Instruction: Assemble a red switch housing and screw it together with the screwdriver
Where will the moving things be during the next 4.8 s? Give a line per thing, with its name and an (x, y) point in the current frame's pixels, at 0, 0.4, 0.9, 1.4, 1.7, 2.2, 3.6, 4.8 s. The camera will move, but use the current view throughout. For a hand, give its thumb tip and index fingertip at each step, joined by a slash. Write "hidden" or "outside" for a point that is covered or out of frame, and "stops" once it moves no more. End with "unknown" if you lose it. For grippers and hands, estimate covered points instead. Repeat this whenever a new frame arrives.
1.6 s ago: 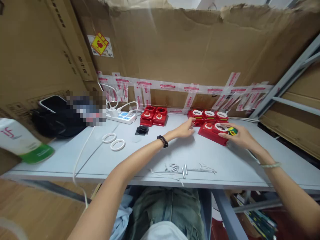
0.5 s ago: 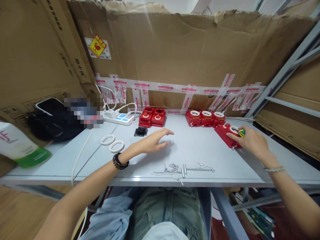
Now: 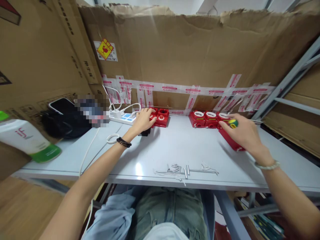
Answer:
green and yellow screwdriver: (233, 123) (198, 126) (200, 129) (200, 129) (199, 131) (206, 130) (209, 141) (207, 141)
red switch housing cover: (162, 115) (165, 115) (173, 123) (174, 132) (180, 130) (194, 125) (197, 137) (195, 137)
red switch housing base: (162, 123) (165, 122) (173, 129) (176, 143) (179, 143) (170, 138) stops
white plastic ring: (113, 139) (113, 139) (113, 139) (113, 139) (113, 139) (113, 139) (186, 134) (183, 132)
left hand: (156, 117)/(155, 113) (169, 122)/(165, 113) (167, 133)/(172, 124) (174, 145)/(174, 132) (180, 146)/(177, 129) (161, 125)/(161, 118) (188, 148)/(191, 125) (184, 140)/(185, 121)
right hand: (221, 123)/(225, 118) (192, 127)/(192, 124) (193, 131)/(193, 127) (188, 129)/(189, 124) (183, 137)/(185, 116) (189, 136)/(197, 118) (186, 151)/(198, 123) (185, 150)/(196, 124)

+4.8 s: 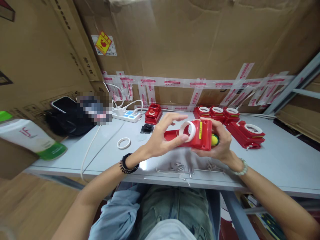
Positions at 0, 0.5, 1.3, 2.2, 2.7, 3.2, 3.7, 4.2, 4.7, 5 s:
green and yellow screwdriver: (214, 140) (213, 139) (212, 140) (212, 137) (213, 138) (211, 139) (211, 138) (213, 134) (219, 149) (218, 139)
red switch housing cover: (201, 135) (199, 135) (198, 135) (197, 132) (198, 133) (196, 134) (197, 137) (202, 143) (207, 147) (201, 141)
white plastic ring: (187, 131) (188, 132) (187, 132) (188, 130) (189, 130) (187, 131) (188, 136) (194, 142) (196, 142) (193, 133)
left hand: (188, 139)/(190, 118) (188, 143)/(194, 121) (186, 141)/(194, 122) (187, 147)/(195, 122) (188, 145)/(191, 117) (188, 144)/(189, 124) (191, 148)/(191, 125) (194, 152)/(198, 134) (191, 151)/(200, 138) (182, 138)/(193, 122)
right hand: (189, 149)/(202, 121) (188, 148)/(202, 121) (188, 147)/(201, 121) (187, 146)/(201, 119) (188, 146)/(201, 119) (188, 148)/(199, 122) (192, 151)/(198, 123) (202, 139)/(195, 132) (203, 132)/(201, 143) (203, 130)/(198, 122)

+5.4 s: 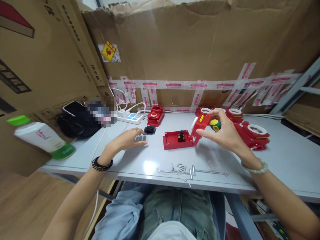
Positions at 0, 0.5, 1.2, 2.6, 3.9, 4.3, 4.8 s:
black square plate: (150, 129) (151, 129) (149, 130) (182, 128) (182, 131) stops
left hand: (147, 142)/(143, 136) (154, 129)/(153, 130) (154, 127)/(149, 131) (183, 130)/(181, 128) (185, 133)/(181, 132) (174, 121)/(172, 121) (147, 134)/(148, 129)

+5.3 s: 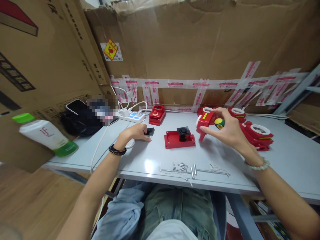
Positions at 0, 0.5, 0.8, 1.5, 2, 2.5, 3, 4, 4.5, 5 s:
left hand: (150, 140)/(146, 134) (148, 143)/(146, 135) (148, 143)/(146, 134) (180, 131)/(181, 123) (186, 134)/(186, 128) (187, 135)/(185, 129) (187, 135)/(185, 129) (187, 135)/(186, 126) stops

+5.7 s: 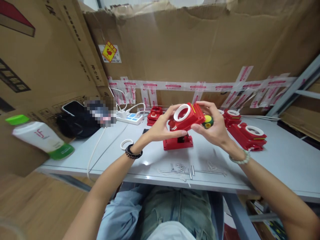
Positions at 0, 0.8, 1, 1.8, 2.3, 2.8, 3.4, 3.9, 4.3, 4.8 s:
green and yellow screwdriver: (208, 121) (192, 132) (191, 133) (192, 133) (201, 127) (196, 129) (194, 133) stops
red switch housing cover: (186, 118) (167, 113) (167, 114) (170, 116) (172, 119) (178, 132) (178, 134) stops
white plastic ring: (182, 112) (166, 109) (167, 109) (170, 112) (172, 114) (182, 128) (181, 130) stops
left hand: (187, 133)/(186, 106) (169, 123)/(164, 107) (170, 123)/(165, 107) (172, 126)/(168, 109) (173, 128)/(172, 111) (179, 141)/(183, 124) (179, 143)/(182, 127) (178, 143)/(181, 128) (180, 145)/(181, 130) (181, 147)/(180, 132)
right hand: (189, 126)/(197, 103) (183, 136)/(180, 130) (182, 136)/(179, 132) (182, 136)/(180, 132) (189, 128)/(188, 124) (185, 132)/(181, 126) (184, 135)/(181, 133) (186, 137)/(181, 133) (186, 140)/(181, 134) (186, 142)/(183, 121)

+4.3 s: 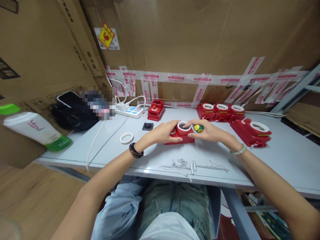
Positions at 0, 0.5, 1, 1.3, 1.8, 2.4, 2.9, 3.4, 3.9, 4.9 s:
green and yellow screwdriver: (198, 128) (198, 128) (199, 126) (198, 124) (205, 121) (202, 137) (198, 140) (204, 138) (204, 135) (210, 117)
red switch housing cover: (181, 130) (181, 130) (182, 129) (182, 130) (175, 136) stops
red switch housing base: (179, 140) (179, 140) (182, 140) (182, 141) (176, 147) stops
white plastic ring: (184, 125) (184, 126) (184, 125) (184, 125) (178, 133) stops
black square plate: (184, 127) (184, 127) (184, 125) (184, 126) (178, 133) stops
left hand: (182, 140)/(183, 125) (184, 142)/(182, 126) (184, 141)/(180, 126) (186, 142)/(180, 128) (177, 151)/(175, 134) (175, 152)/(175, 133) (175, 152)/(175, 134) (176, 151)/(176, 134) (176, 151)/(176, 133) (176, 153)/(174, 136)
right hand: (189, 135)/(183, 129) (189, 137)/(185, 115) (189, 135)/(183, 123) (189, 136)/(185, 124) (189, 125)/(189, 119) (204, 120)/(204, 128) (197, 125)/(200, 133) (205, 120)/(206, 128) (206, 116)/(208, 125) (216, 101)/(217, 110)

